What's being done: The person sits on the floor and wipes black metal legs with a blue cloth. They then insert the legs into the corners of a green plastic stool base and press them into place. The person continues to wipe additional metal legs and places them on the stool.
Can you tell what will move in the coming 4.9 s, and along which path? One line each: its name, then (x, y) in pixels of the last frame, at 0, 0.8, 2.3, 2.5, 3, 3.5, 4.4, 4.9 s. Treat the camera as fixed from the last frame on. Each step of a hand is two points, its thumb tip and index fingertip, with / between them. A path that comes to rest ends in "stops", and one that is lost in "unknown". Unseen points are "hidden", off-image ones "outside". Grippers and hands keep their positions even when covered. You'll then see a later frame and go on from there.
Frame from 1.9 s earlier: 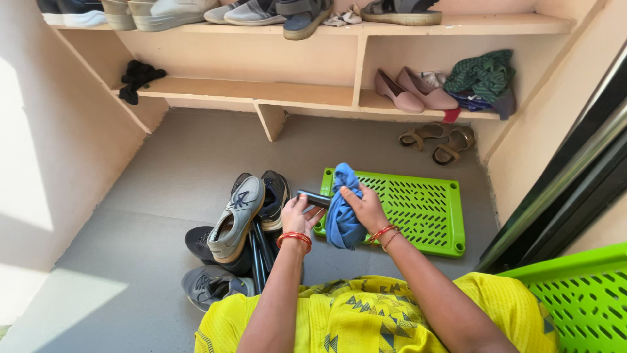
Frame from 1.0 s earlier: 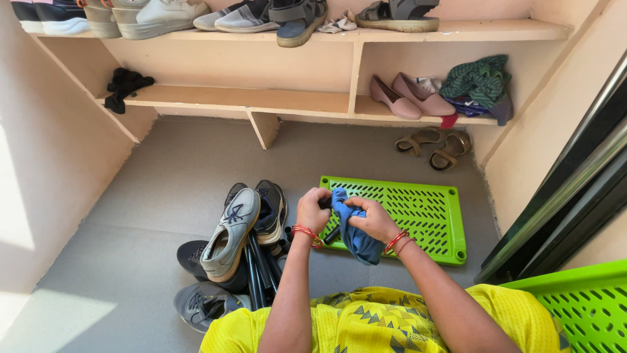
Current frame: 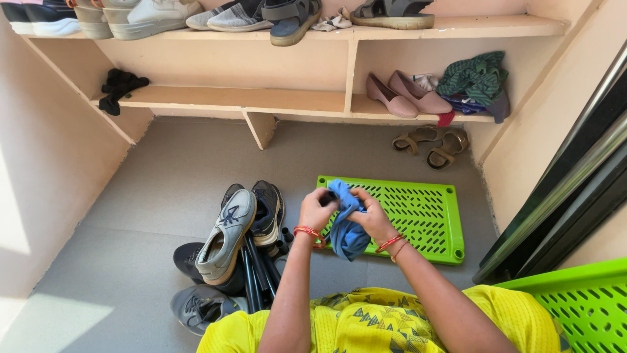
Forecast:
blue cloth: (347, 222) (358, 239) (354, 234) (350, 259) (340, 253) (356, 205) (360, 222) (352, 247)
short black tube leg: (327, 198) (313, 198) (338, 193) (329, 210) (330, 196) (327, 197) (323, 198) (338, 187)
left hand: (337, 197)/(331, 196) (331, 194)/(332, 187) (330, 200)/(339, 183) (324, 185)/(325, 197) (328, 181)/(329, 182) (342, 190)/(351, 193) (303, 185)/(317, 186) (328, 177)/(328, 165)
right hand: (346, 215)/(345, 198) (356, 239)/(332, 220) (351, 207)/(344, 201) (337, 236)/(330, 226) (333, 240)/(330, 220) (350, 201)/(355, 184) (352, 209)/(354, 191) (344, 219)/(344, 200)

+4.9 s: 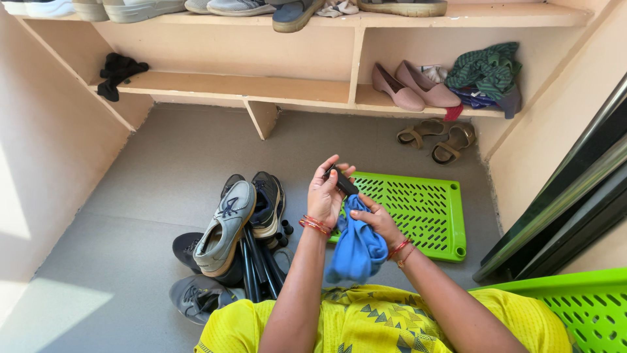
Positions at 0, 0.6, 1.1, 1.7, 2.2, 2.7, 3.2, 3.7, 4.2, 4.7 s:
blue cloth: (355, 243) (369, 207) (389, 211) (394, 208) (387, 209) (380, 212) (368, 215) (346, 248) (352, 228) (358, 212)
short black tube leg: (343, 182) (337, 195) (339, 235) (337, 229) stops
short black tube leg: (287, 227) (287, 227) (287, 227) (287, 227) (304, 214) (326, 198) (355, 177) (324, 202) (325, 198) (312, 185)
left hand: (332, 172)/(333, 160) (324, 174)/(327, 187) (333, 229)/(334, 232) (325, 227)/(318, 230) (299, 219)/(295, 221) (300, 204)/(297, 205) (365, 178)/(358, 171) (337, 207)/(327, 196) (326, 206)/(325, 187) (321, 190)/(314, 176)
right hand: (347, 215)/(347, 196) (364, 212)/(353, 202) (392, 189)/(396, 183) (395, 188)/(399, 182) (390, 189)/(393, 183) (383, 192)/(383, 185) (360, 194)/(370, 185) (341, 207)/(332, 212) (346, 212)/(341, 191) (361, 195)/(359, 174)

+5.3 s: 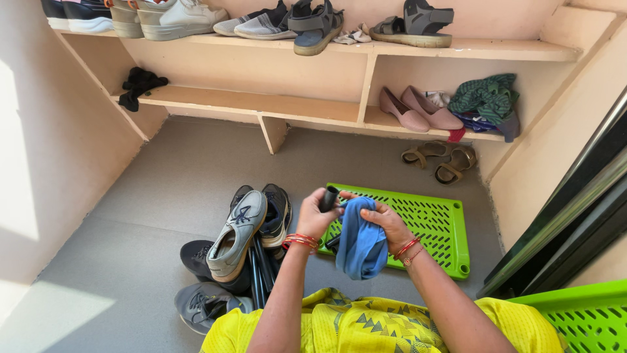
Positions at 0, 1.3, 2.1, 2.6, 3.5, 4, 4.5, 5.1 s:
blue cloth: (361, 240) (358, 240) (363, 223) (352, 250) (353, 232) (357, 213) (357, 214) (367, 251)
short black tube leg: (328, 200) (325, 229) (367, 178) (333, 199) (331, 190) (344, 199) (335, 201) (347, 194)
left hand: (340, 208)/(337, 200) (320, 192)/(317, 205) (344, 201)/(363, 207) (331, 182)/(335, 176) (335, 190)/(336, 187) (341, 208)/(346, 194) (335, 195)/(337, 197) (347, 196)/(345, 196)
right hand: (363, 214)/(353, 206) (335, 254)/(335, 241) (360, 209)/(362, 201) (345, 240)/(346, 230) (350, 233)/(344, 218) (361, 227)/(355, 211) (358, 228)/(356, 211) (352, 234)/(350, 221)

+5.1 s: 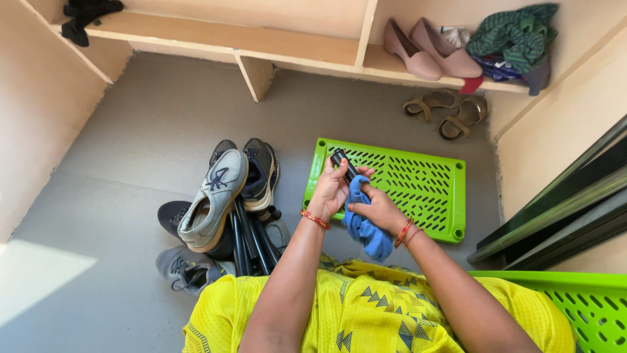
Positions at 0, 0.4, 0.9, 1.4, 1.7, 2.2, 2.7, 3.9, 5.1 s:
blue cloth: (365, 226) (394, 224) (403, 229) (391, 231) (385, 230) (361, 221) (347, 227) (332, 203) (350, 233)
short black tube leg: (346, 166) (356, 185) (356, 204) (347, 210) stops
short black tube leg: (274, 212) (274, 212) (274, 212) (291, 204) (301, 198) (320, 189) (331, 184) (317, 173) (323, 180)
left hand: (344, 162)/(342, 161) (367, 191)/(354, 180) (350, 202)/(351, 195) (287, 208)/(284, 207) (279, 211)/(279, 212) (308, 185)/(306, 175) (334, 186)/(327, 174) (306, 159)/(318, 165) (310, 150)/(317, 161)
right hand: (349, 207)/(347, 191) (388, 217)/(376, 205) (390, 219)/(384, 206) (379, 217)/(373, 206) (371, 219)/(367, 208) (349, 213)/(347, 195) (334, 196)/(345, 186) (338, 215)/(332, 202) (335, 216)/(336, 203)

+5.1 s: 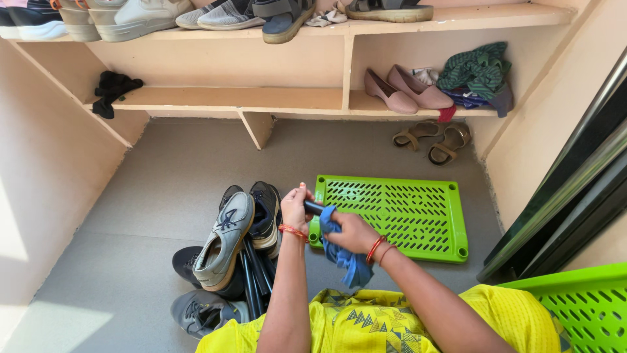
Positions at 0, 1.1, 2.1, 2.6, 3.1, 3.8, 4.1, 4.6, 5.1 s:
blue cloth: (343, 253) (345, 241) (351, 226) (349, 243) (353, 223) (351, 228) (360, 233) (395, 281) (392, 281)
short black tube leg: (315, 207) (325, 185) (325, 192) (326, 184) (332, 188) (331, 195) (335, 199) (329, 221) (325, 237)
left hand: (302, 183)/(309, 191) (318, 182)/(313, 183) (315, 186)/(320, 188) (321, 183)/(312, 183) (334, 196)/(329, 179) (337, 199)/(340, 187) (339, 205)/(338, 193) (325, 237)/(323, 230) (338, 241)/(333, 221)
right hand: (328, 238)/(328, 227) (337, 219)/(337, 207) (347, 196)/(347, 194) (333, 216)/(329, 203) (346, 205)/(348, 193) (346, 217)/(345, 203) (352, 214)/(349, 202) (390, 276)/(379, 267) (370, 258)/(369, 257)

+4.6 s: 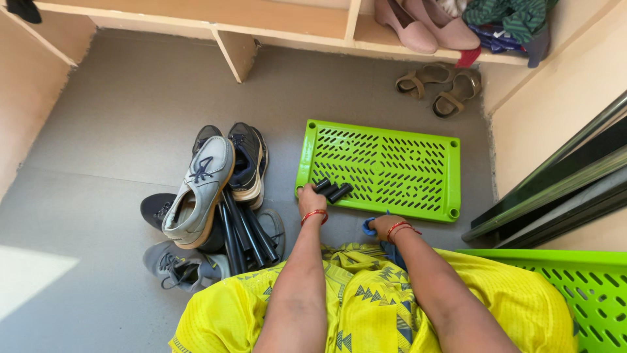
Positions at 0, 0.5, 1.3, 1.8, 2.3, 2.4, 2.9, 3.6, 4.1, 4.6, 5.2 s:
green perforated plastic stool base: (380, 169) (380, 169) (380, 169) (380, 169) (380, 169) (380, 169) (401, 152) (388, 158) (387, 186) (389, 189) (388, 196)
short black tube leg: (329, 190) (329, 190) (335, 200) (295, 212) (303, 213) (302, 213) (334, 227) stops
short black tube leg: (321, 185) (321, 185) (331, 195) (291, 217) (294, 215) (293, 214) (289, 213) (300, 254) hidden hidden hidden
short black tube leg: (339, 193) (339, 193) (357, 198) (348, 213) (352, 215) (351, 215) (359, 151) (433, 107) (426, 167) (413, 166) (415, 178)
short black tube leg: (322, 179) (314, 194) (327, 201) (288, 222) hidden hidden hidden (314, 276) (314, 276) (314, 276) hidden
left hand: (316, 195)/(313, 187) (329, 200)/(325, 178) (337, 212)/(326, 194) (307, 212)/(295, 220) (313, 219)/(289, 218) (307, 222)/(287, 217) (307, 224)/(284, 215) (330, 154)/(311, 143) (367, 187)/(352, 162) (367, 189)/(355, 167) (397, 183)/(377, 132)
right hand: (381, 238)/(370, 228) (362, 220)/(361, 218) (352, 205)/(360, 196) (357, 207)/(356, 205) (362, 213)/(359, 210) (361, 211)/(357, 208) (369, 148)/(368, 148) (421, 123)/(441, 104) (434, 199)/(454, 164) (416, 188)/(435, 166) (417, 196)/(428, 174)

